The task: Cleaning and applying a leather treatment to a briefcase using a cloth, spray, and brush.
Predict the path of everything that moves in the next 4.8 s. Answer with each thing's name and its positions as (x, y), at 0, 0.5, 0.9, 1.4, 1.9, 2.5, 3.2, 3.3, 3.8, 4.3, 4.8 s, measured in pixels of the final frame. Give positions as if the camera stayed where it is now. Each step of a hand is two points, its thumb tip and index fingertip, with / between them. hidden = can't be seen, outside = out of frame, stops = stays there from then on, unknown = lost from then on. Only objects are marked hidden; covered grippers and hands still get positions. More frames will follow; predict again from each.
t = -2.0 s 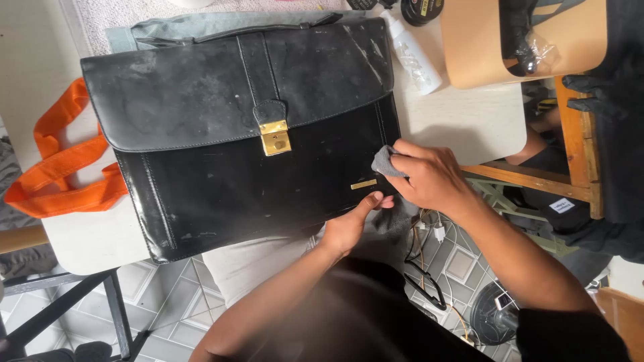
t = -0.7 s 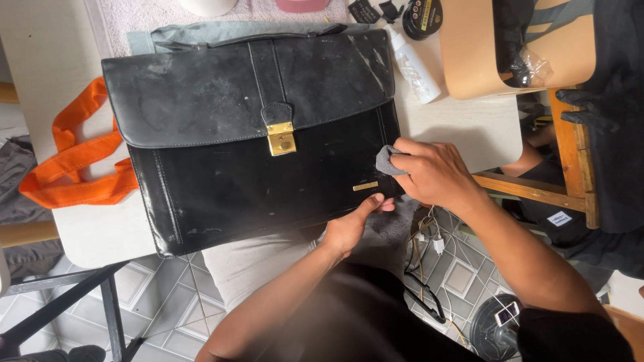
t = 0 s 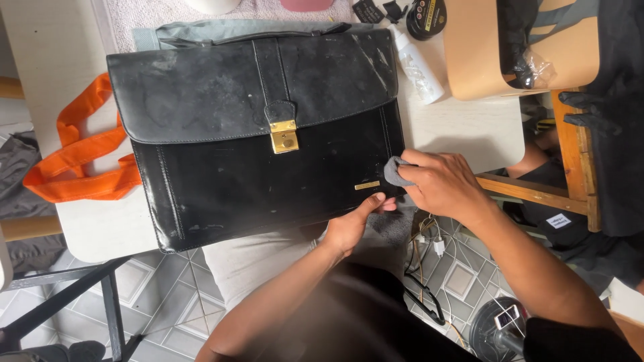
gray cloth: (396, 172) (392, 177) (387, 164) (378, 164) (423, 172) (379, 172) (365, 173) (367, 172) (364, 172) (389, 127) (369, 192)
left hand: (381, 197)/(391, 204) (384, 197)/(391, 204) (383, 198)/(392, 205) (386, 203)/(382, 196) (386, 208)/(390, 199) (372, 195)/(379, 200) (365, 194)/(376, 200) (371, 194)/(381, 200) (372, 192)/(381, 198) (374, 224)/(374, 217) (274, 241)/(278, 232)
right hand: (412, 174)/(415, 184) (399, 179)/(414, 189) (386, 170)/(407, 177) (376, 179)/(370, 160) (415, 188)/(411, 169) (386, 181)/(388, 179) (379, 179)/(372, 182) (382, 178)/(373, 180) (381, 177)/(372, 181) (382, 142)/(396, 138) (373, 198)/(385, 203)

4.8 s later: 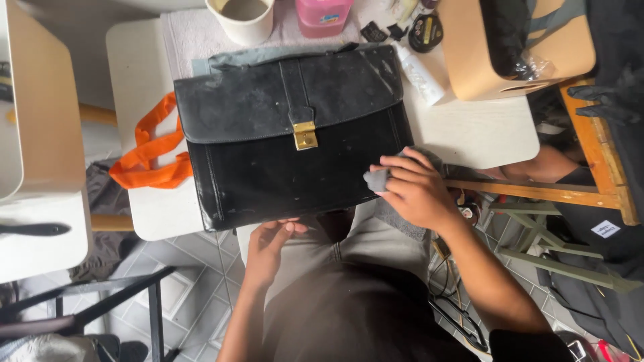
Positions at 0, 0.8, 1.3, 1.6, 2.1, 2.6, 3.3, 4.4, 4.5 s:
gray cloth: (379, 181) (472, 160) (334, 196) (342, 190) (341, 198) (361, 161) (366, 156) (375, 161) (378, 163)
left hand: (295, 225)/(299, 219) (287, 216)/(286, 207) (221, 154)/(194, 115) (221, 153)/(194, 115) (221, 153)/(195, 115) (222, 153)/(193, 115) (222, 154)/(193, 116) (215, 155)/(185, 121) (212, 153)/(184, 121)
right hand: (382, 186)/(394, 190) (466, 193)/(445, 194) (344, 212)/(345, 204) (348, 208)/(353, 203) (350, 210)/(354, 206) (368, 180)/(369, 176) (373, 172)/(371, 164) (378, 173)/(385, 171) (380, 175)/(387, 173)

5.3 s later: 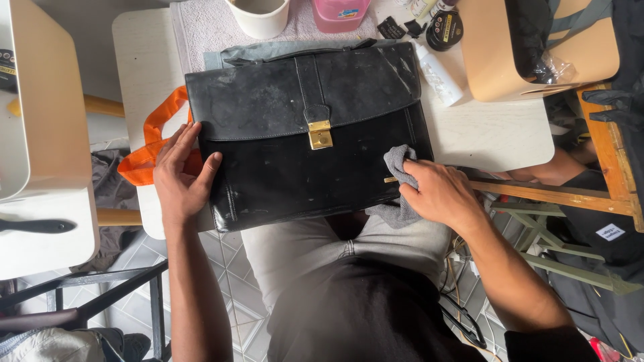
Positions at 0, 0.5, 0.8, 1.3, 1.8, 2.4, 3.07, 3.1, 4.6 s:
gray cloth: (401, 171) (397, 172) (326, 213) (333, 211) (349, 211) (342, 207) (317, 195) (313, 194) (325, 206)
left hand: (221, 154)/(196, 123) (241, 170)/(206, 122) (253, 180)/(213, 121) (253, 181)/(213, 122) (253, 179)/(213, 122) (251, 181)/(212, 122) (255, 180)/(215, 122) (255, 180)/(215, 122) (250, 184)/(212, 122)
right hand: (405, 186)/(406, 179) (397, 192)/(398, 184) (338, 238)/(333, 222) (349, 229)/(343, 216) (364, 224)/(363, 211) (359, 222)/(353, 208) (338, 213)/(332, 205) (337, 212)/(332, 204) (333, 223)/(329, 203)

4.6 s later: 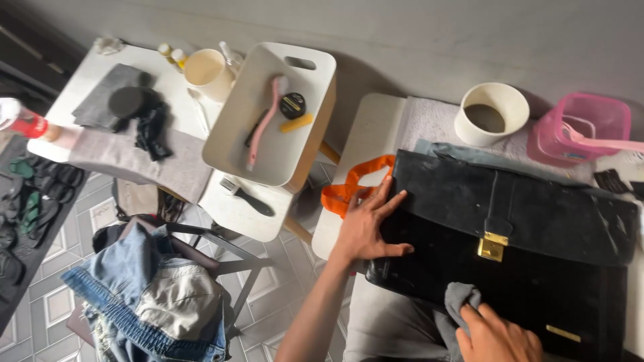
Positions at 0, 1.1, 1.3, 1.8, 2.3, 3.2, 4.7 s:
gray cloth: (459, 306) (435, 287) (413, 295) (409, 279) (412, 284) (400, 279) (601, 349)
left hand: (410, 252)/(405, 191) (399, 221)/(404, 192) (390, 218)/(402, 193) (388, 214)/(405, 191) (389, 213)/(405, 190) (389, 213)/(404, 190) (370, 257)/(359, 226)
right hand: (462, 328)/(463, 305) (440, 310)/(448, 305) (430, 312)/(429, 302) (425, 303)/(419, 292) (433, 309)/(426, 296) (416, 303)/(416, 295) (599, 356)/outside

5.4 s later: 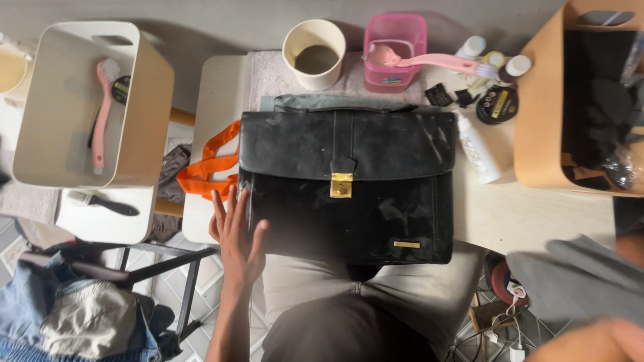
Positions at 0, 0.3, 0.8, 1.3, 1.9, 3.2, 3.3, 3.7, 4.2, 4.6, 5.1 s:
gray cloth: (579, 282) (503, 223) (506, 222) (505, 218) (533, 229) stops
clear toothbrush: (387, 62) (387, 62) (387, 62) (387, 62) hidden (406, 176) (404, 186) (421, 181) (425, 178) (413, 165) (413, 165)
white spray bottle: (478, 150) (478, 150) (478, 150) (478, 150) (478, 150) (478, 150) (478, 150) (478, 150) (478, 150) (469, 146) (455, 190)
left hand: (269, 221)/(246, 190) (320, 221)/(313, 191) (362, 206)/(360, 196) (339, 129)/(337, 111) (317, 104)/(325, 100) (241, 60)/(244, 82) stops
right hand: (598, 268)/outside (500, 250)/(513, 219) (515, 234)/(520, 212) (508, 226)/(509, 204) (372, 52)/(377, 51) (420, 194)/(417, 186) (423, 206)/(420, 199) (431, 202)/(428, 199) (427, 206)/(428, 202) (462, 157)/(475, 129) (450, 189)/(530, 155)

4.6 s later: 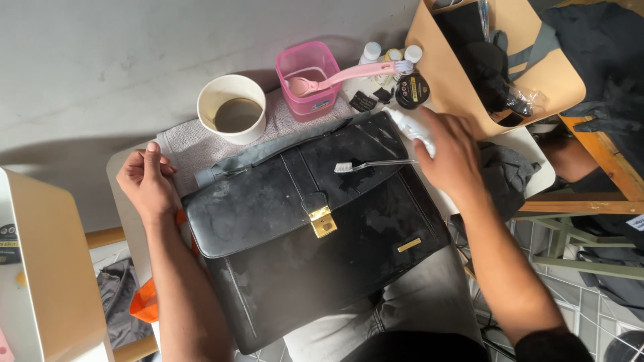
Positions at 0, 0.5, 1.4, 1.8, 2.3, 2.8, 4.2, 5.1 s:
white spray bottle: (413, 131) (428, 173) (396, 196) (421, 168) (431, 127) stops
right hand: (417, 143)/(416, 114) (429, 174)/(483, 115) (393, 199)/(378, 174) (402, 177)/(405, 136) (413, 132)/(438, 110) (433, 153)/(506, 108) (426, 195)/(436, 164) (393, 186)/(394, 161)

